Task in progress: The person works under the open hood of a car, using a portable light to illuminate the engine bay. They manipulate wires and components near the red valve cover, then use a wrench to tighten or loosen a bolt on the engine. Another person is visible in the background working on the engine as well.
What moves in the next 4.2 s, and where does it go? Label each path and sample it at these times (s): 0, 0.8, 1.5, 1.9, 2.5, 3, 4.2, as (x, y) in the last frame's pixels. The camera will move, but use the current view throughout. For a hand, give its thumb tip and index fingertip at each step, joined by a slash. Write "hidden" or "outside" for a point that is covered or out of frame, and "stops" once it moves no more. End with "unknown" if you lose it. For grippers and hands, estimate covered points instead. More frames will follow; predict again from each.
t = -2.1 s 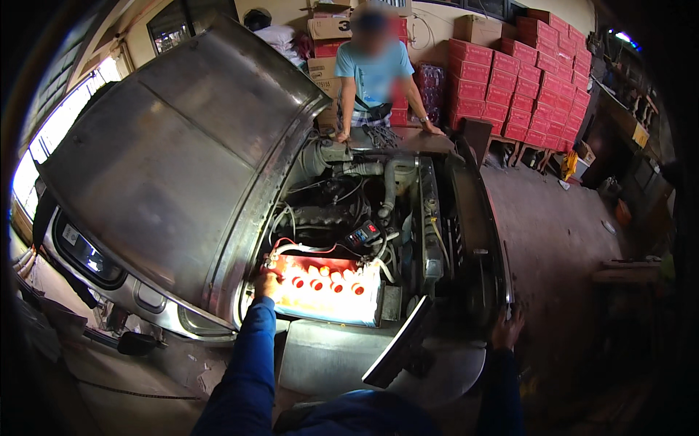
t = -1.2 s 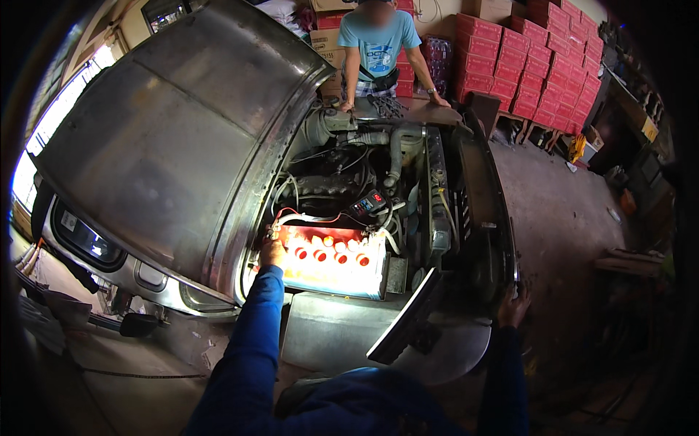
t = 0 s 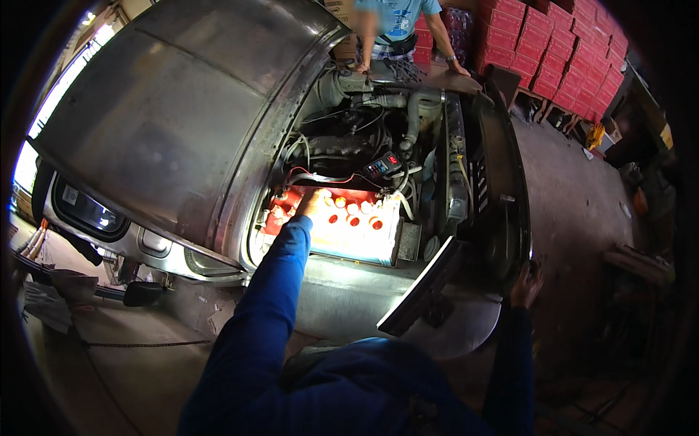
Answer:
red battery cap: (318, 201) (300, 212) (300, 211) (300, 206) hidden hidden (301, 206)
left hand: (333, 203)/(327, 192) (313, 215)/(306, 212) (315, 215)/(309, 207) (315, 211)/(311, 207) (356, 179)/(360, 170) (339, 181)/(337, 167) (314, 210)/(308, 205)

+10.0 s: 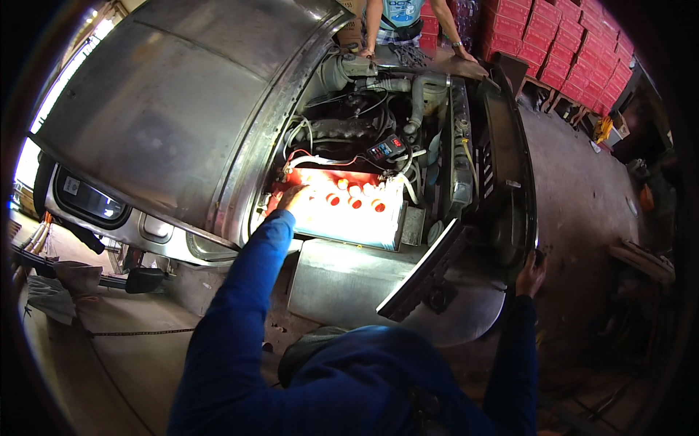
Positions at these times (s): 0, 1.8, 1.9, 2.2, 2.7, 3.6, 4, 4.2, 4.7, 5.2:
red battery cap: (329, 186) (322, 196) (322, 196) (319, 192) (320, 190) (320, 192) stops
left hand: (314, 199)/(312, 193) (340, 199)/(331, 196) (340, 199)/(333, 195) (340, 203)/(335, 197) (338, 195)/(331, 190) (336, 185)/(328, 182) (338, 202)/(335, 193) (334, 198)/(330, 190) (329, 203)/(328, 196) (355, 187)/(347, 181)

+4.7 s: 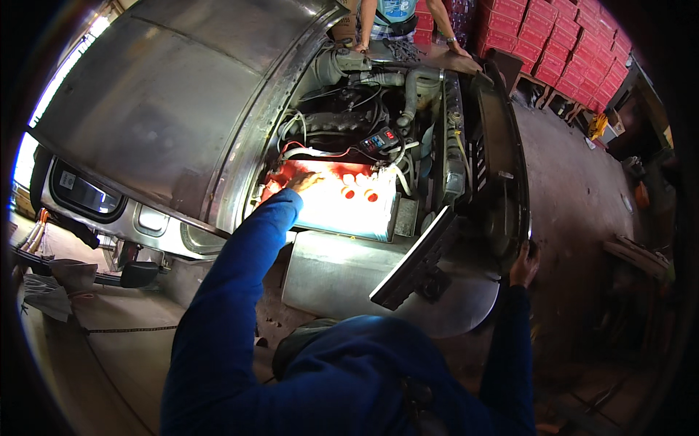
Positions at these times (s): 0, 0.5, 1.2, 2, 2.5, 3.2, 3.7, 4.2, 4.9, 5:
red battery cap: (335, 175) (336, 172) (329, 189) stops
left hand: (322, 195)/(322, 187) (348, 179)/(340, 172) (349, 198)/(345, 193) (350, 186)/(348, 184) (356, 194)/(352, 190) (353, 189)/(349, 187) (340, 190)/(336, 185) (348, 189)/(346, 185) (349, 189)/(347, 177) (353, 180)/(352, 164)

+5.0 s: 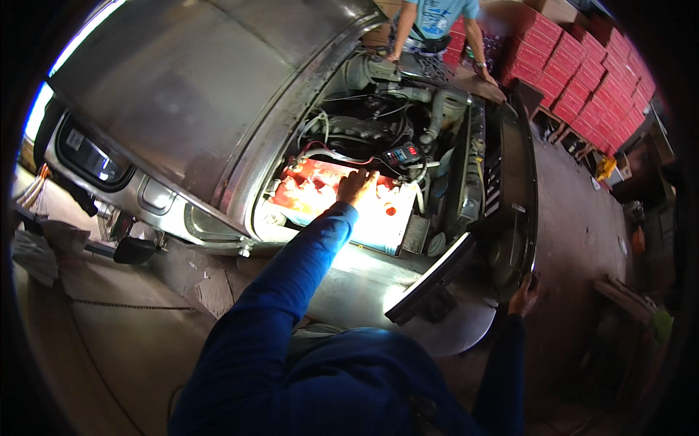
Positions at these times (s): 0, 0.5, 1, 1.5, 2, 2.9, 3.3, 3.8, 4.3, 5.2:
red battery cap: (370, 186) (370, 194) (380, 203) (374, 204) (376, 201) (370, 201) (370, 200) (366, 200) hidden hidden
red battery cap: (383, 192) (383, 192) (388, 204) hidden hidden hidden hidden (386, 209) stops
left hand: (370, 189)/(372, 173) (379, 198)/(371, 184) (384, 213)/(381, 203) (387, 209)/(381, 199) (392, 211)/(389, 202) (384, 209)/(384, 199) (384, 209)/(385, 202) (378, 209)/(380, 198) (382, 214)/(378, 206) (397, 218)/(393, 207)

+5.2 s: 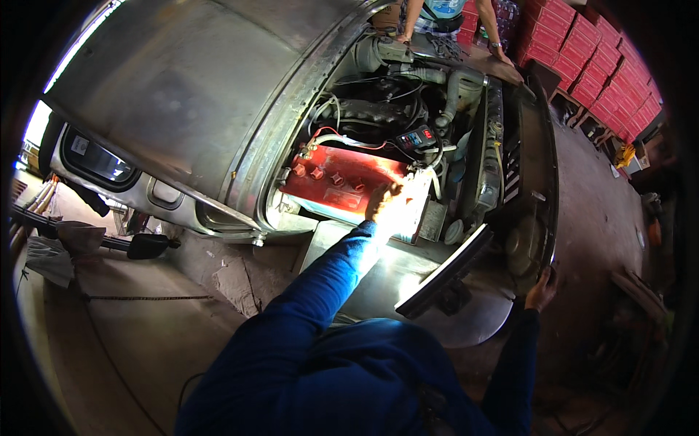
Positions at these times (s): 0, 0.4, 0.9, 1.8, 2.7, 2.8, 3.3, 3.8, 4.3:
red tester clamp with lead: (316, 135) (316, 135) (316, 135) (316, 135) (327, 147) (327, 148) (332, 125) (328, 136) (324, 146)
left hand: (412, 205)/(408, 194) (398, 197)/(401, 183) (332, 209)/(328, 196) (305, 186)/(300, 171) (318, 169)/(304, 158) (319, 168)/(306, 161) (318, 169)/(306, 158) (320, 174)/(302, 153) (319, 167)/(302, 154)
right hand: (550, 268)/(549, 266) (550, 267)/(550, 265) (560, 210)/(569, 197) (327, 169)/(319, 156) (324, 146)/(329, 145) (324, 145)/(328, 146) (328, 123)/(335, 120) (344, 165)/(342, 157) (396, 174)/(396, 160)

